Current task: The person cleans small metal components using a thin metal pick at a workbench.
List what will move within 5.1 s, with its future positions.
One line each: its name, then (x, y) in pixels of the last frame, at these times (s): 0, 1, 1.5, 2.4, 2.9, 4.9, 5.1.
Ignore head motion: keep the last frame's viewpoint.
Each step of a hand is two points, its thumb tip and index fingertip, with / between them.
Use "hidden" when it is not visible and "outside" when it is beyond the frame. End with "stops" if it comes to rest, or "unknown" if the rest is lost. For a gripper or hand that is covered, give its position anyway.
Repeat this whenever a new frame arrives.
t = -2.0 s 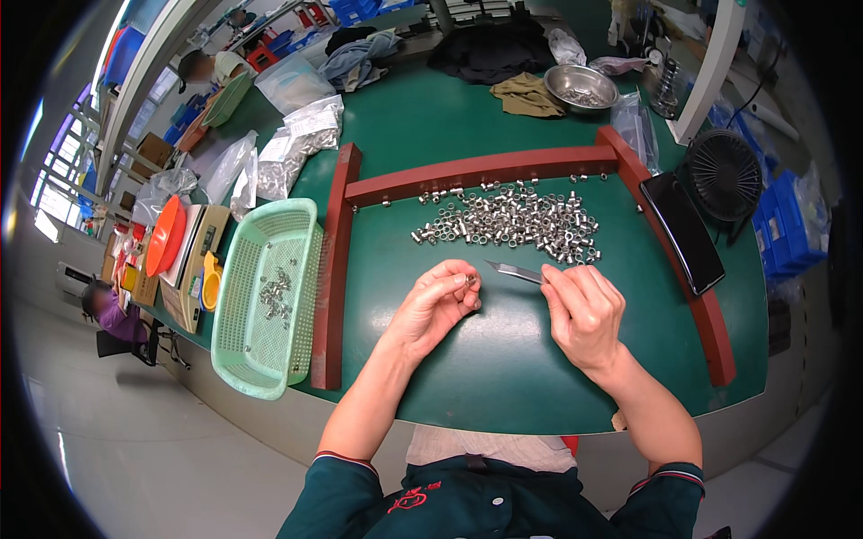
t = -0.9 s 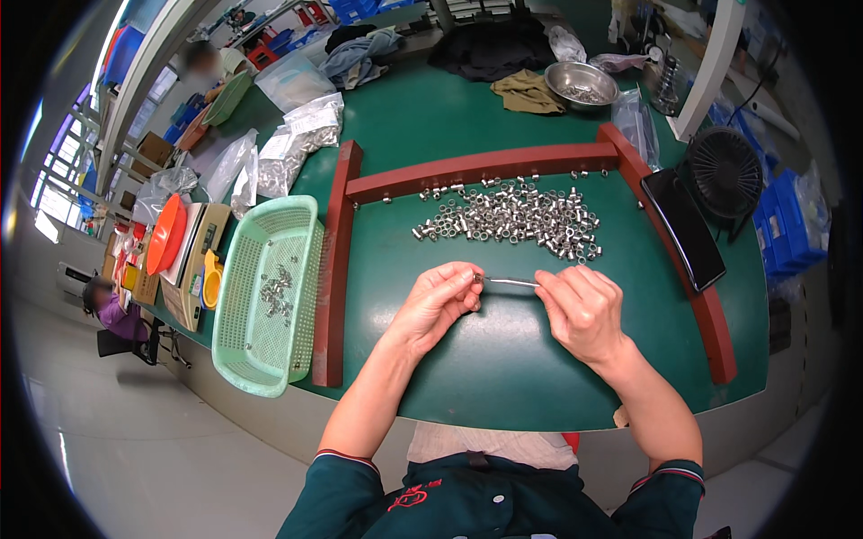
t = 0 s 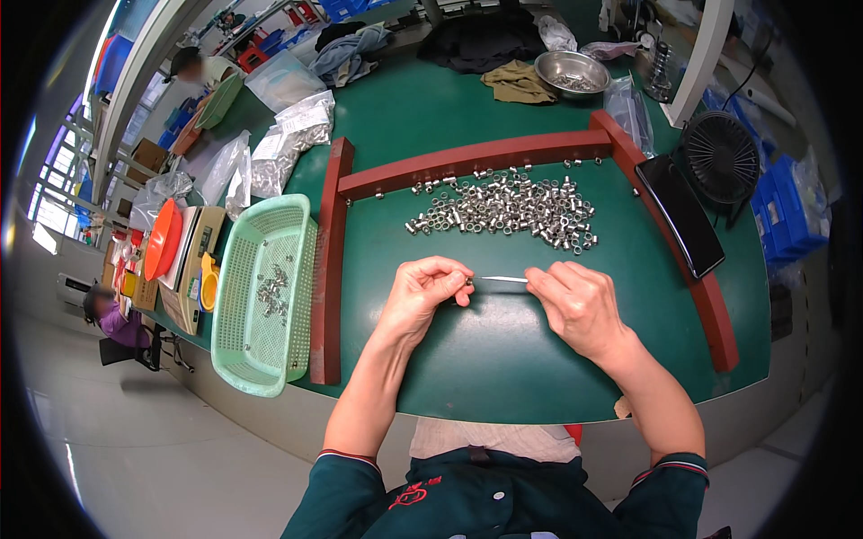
thin metal blade pick: (512, 279) (511, 277) (507, 282) (508, 278) (494, 303) (522, 271) (521, 275)
small silver metal ring: (469, 280) (471, 272) (469, 272) (467, 268) (470, 262) (465, 261) (470, 272)
left hand: (465, 276)/(470, 275) (461, 264)/(472, 265) (461, 266)/(468, 265) (457, 262)/(468, 263) (465, 260)/(464, 256) (457, 262)/(467, 256) (463, 266)/(470, 264)
right hand: (538, 288)/(536, 281) (530, 287)/(535, 277) (524, 293)/(527, 288) (524, 291)/(529, 284) (507, 308)/(493, 330) (546, 282)/(548, 276) (547, 282)/(547, 275)

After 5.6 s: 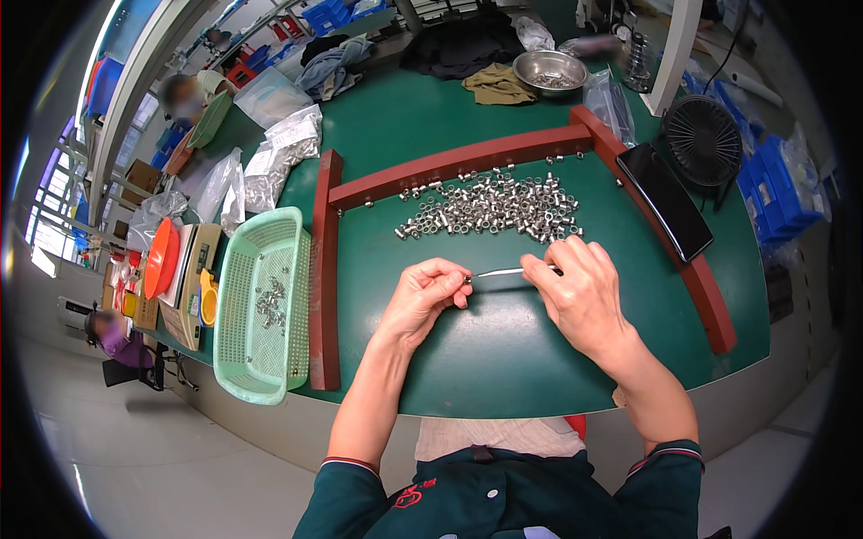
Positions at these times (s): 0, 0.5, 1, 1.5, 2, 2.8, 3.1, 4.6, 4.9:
small silver metal ring: (467, 279) (464, 278) (461, 277) (463, 280) (460, 277) (452, 260) (453, 259) (458, 265) (456, 269)
left hand: (460, 273)/(465, 276) (457, 272)/(462, 272) (454, 270)/(461, 272) (455, 274)/(463, 275) (452, 272)/(459, 272) (445, 263)/(448, 254) (448, 265)/(448, 250) (456, 270)/(454, 258) (453, 272)/(452, 262)
right hand: (539, 277)/(537, 269) (526, 289)/(523, 284) (529, 279)/(524, 269) (527, 281)/(521, 269) (525, 285)/(518, 275) (515, 286)/(512, 288) (524, 279)/(522, 266) (519, 285)/(515, 273) (522, 279)/(516, 266)

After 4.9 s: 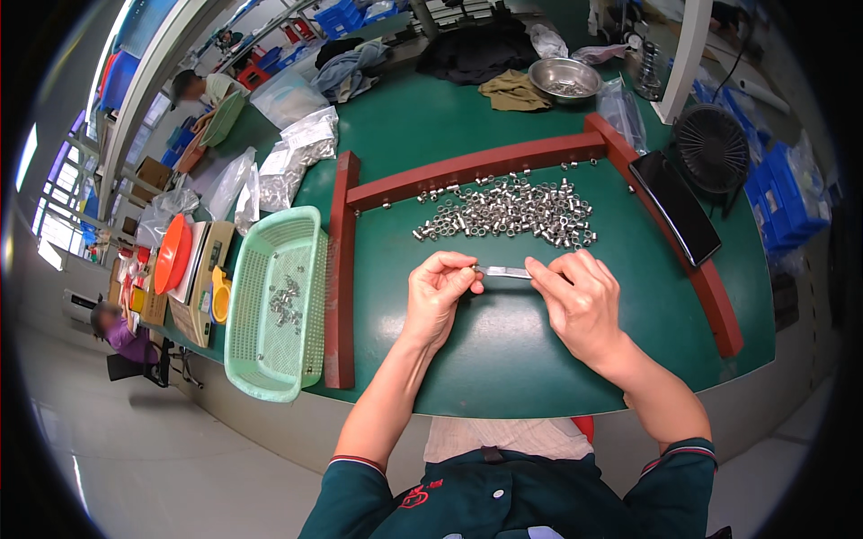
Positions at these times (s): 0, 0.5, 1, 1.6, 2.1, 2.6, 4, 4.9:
thin metal blade pick: (515, 272) (514, 276) (525, 259) (519, 271) (528, 259) (523, 268) stops
right hand: (541, 281)/(535, 268) (537, 288)/(533, 273) (548, 272)/(544, 255) (545, 280)/(540, 266) (552, 273)/(548, 255) (551, 277)/(546, 263) (550, 280)/(545, 260) (547, 283)/(543, 267)

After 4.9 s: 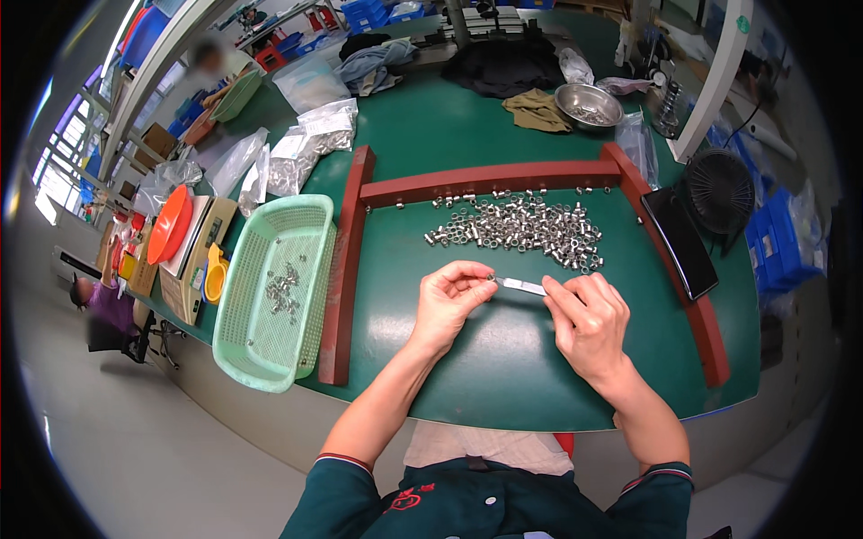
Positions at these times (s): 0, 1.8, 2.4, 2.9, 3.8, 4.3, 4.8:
thin metal blade pick: (530, 287) hidden (601, 251) (563, 277) (559, 267) stops
small silver metal ring: hidden (470, 265) (517, 254) (531, 278) (537, 291) stops
left hand: (493, 286)/(489, 272) (463, 263)/(465, 254) (509, 248)/(520, 256) (520, 271)/(534, 287) (532, 285)/(536, 302) stops

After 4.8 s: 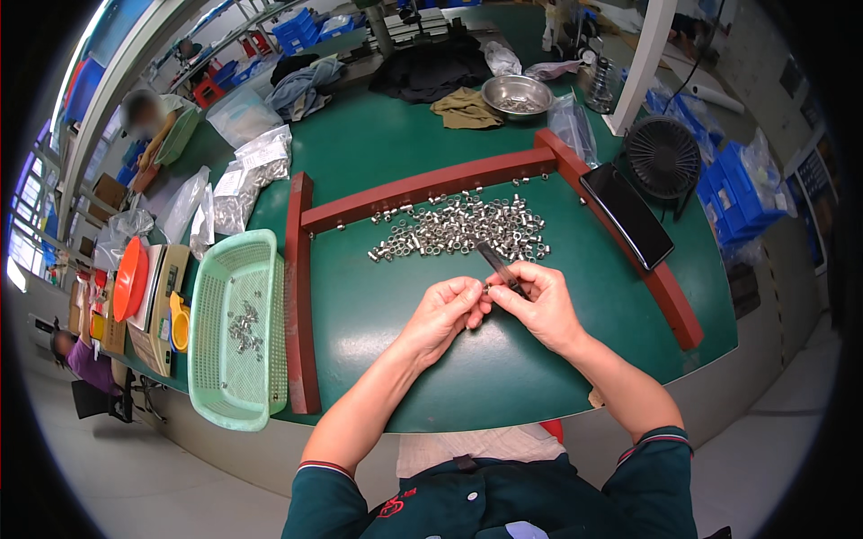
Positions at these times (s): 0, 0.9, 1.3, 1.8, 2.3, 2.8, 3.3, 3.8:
small silver metal ring: (485, 287) (486, 286) (491, 286) (489, 286) (488, 287) (482, 278) (453, 264) (460, 267)
left hand: (477, 283)/(487, 298) (474, 284)/(472, 302) (488, 292)/(480, 280) (489, 292)/(485, 282) (488, 292)/(483, 280) (477, 284)/(477, 277) (446, 266)/(455, 261) (452, 269)/(459, 264)
right hand: (492, 292)/(490, 284) (494, 288)/(489, 284) (501, 281)/(491, 289) (498, 284)/(492, 294) (497, 284)/(492, 293) (513, 267)/(507, 276) (521, 278)/(527, 271) (518, 281)/(524, 268)

